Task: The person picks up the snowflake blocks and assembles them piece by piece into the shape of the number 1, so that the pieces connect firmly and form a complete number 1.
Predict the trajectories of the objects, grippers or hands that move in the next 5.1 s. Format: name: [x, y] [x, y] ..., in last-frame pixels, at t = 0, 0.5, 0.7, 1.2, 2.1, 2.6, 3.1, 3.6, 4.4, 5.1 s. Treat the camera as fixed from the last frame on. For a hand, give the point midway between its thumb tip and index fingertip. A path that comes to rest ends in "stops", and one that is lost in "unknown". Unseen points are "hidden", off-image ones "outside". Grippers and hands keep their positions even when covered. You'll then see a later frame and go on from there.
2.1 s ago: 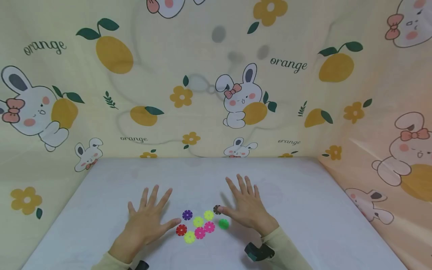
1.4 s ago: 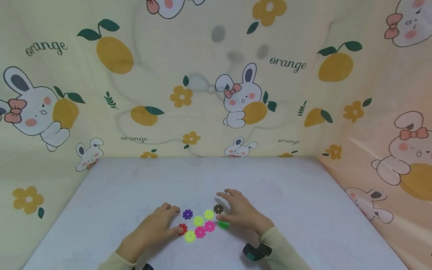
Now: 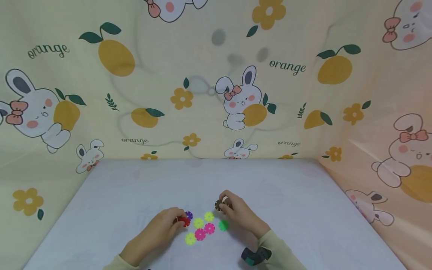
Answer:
red snowflake block: [186, 221] [188, 212] [188, 210] [189, 210] [194, 215] [193, 215] [192, 213] [191, 213] [191, 212] [189, 215]
brown snowflake block: [219, 205] [214, 202] [211, 203] [203, 208] [200, 214] [200, 215] [200, 212] [199, 213] [200, 210] [196, 215]
left hand: [190, 224] [195, 212] [195, 210] [195, 213] [198, 218] [198, 218] [198, 216] [198, 218] [200, 209] [205, 215]
right hand: [223, 204] [216, 200] [213, 202] [205, 206] [201, 213] [202, 213] [204, 210] [203, 212] [204, 208] [202, 212]

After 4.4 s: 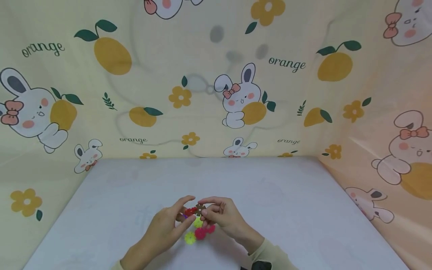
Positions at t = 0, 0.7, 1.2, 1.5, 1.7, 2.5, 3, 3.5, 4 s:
red snowflake block: [190, 211] [188, 215] [182, 213] [180, 211] [179, 212] [183, 215] stops
brown snowflake block: [199, 210] [196, 214] [193, 210] [191, 208] [190, 208] [193, 212] stops
green snowflake block: [223, 225] [223, 225] [223, 225] [223, 225] [223, 225] [223, 223] [220, 208] [216, 200] [206, 208]
right hand: [203, 208] [202, 212] [209, 201] [217, 204] [222, 214] [226, 223] [223, 209] [216, 199] [207, 208]

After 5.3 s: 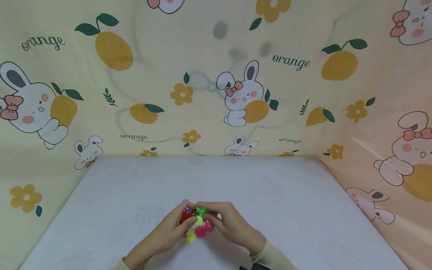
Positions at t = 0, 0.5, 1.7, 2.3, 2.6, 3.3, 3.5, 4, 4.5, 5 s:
red snowflake block: [186, 217] [185, 215] [183, 217] [183, 219] [183, 220] [176, 215] [175, 215] [176, 216] [177, 217] [180, 219]
brown snowflake block: [194, 212] [194, 212] hidden [191, 214] [190, 217] [183, 211] [182, 211] [183, 212] [185, 213] [187, 215]
green snowflake block: [201, 211] [202, 210] [201, 209] [200, 211] [198, 214] [192, 208] [191, 208] [192, 209] [193, 211] [196, 213]
right hand: [201, 213] [201, 210] [204, 207] [205, 210] [203, 213] [213, 200] [212, 208] [213, 226] stops

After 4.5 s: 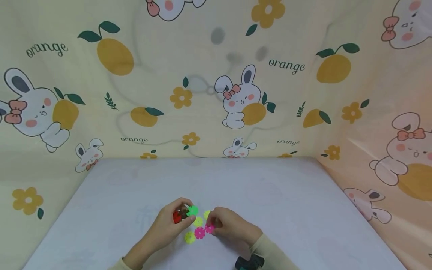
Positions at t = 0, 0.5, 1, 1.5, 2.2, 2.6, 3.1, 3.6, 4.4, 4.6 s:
pink snowflake block: [210, 228] [211, 227] [212, 205] [207, 203] [203, 206] [201, 205] [200, 207] [200, 205] [194, 204] [194, 204]
right hand: [213, 229] [213, 226] [212, 208] [209, 202] [204, 206] [202, 204] [200, 206] [201, 204] [211, 202] [209, 209]

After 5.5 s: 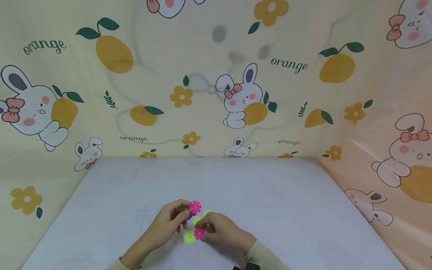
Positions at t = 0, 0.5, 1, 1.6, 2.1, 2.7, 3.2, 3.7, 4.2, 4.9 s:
green snowflake block: [187, 210] [185, 213] [183, 216] [182, 216] [183, 216] [183, 216] [183, 216] [184, 216] [184, 215] [184, 222]
pink snowflake block: [199, 233] [200, 234] [203, 220] [206, 205] [204, 206] [202, 206] [201, 208] [201, 208] [199, 207] [195, 205]
right hand: [202, 233] [203, 233] [206, 221] [208, 204] [206, 205] [204, 206] [204, 207] [203, 206] [203, 205] [212, 200]

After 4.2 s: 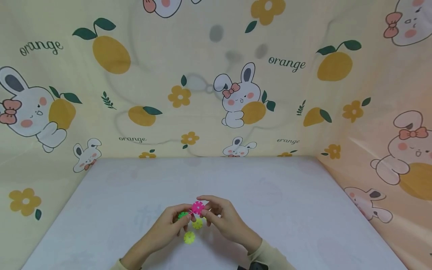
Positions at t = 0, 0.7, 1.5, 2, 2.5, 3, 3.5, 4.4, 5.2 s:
green snowflake block: [183, 215] [184, 222] [181, 222] [177, 218] [176, 220] [176, 219] [174, 218] [176, 219] [177, 221]
pink snowflake block: [191, 211] [189, 211] [188, 212] [184, 213] [184, 215] [183, 214] [182, 212] [183, 214] [185, 215]
yellow snowflake block: [207, 215] [207, 215] [207, 215] [207, 215] [209, 216] [210, 218] [210, 216] [208, 206] [205, 209]
left hand: [200, 212] [197, 210] [195, 205] [200, 209] [201, 212] [201, 212] [198, 211] [199, 213] [201, 215]
right hand: [202, 205] [211, 200] [212, 205] [213, 210] [212, 215] [213, 216] [214, 212] [212, 203] [208, 206]

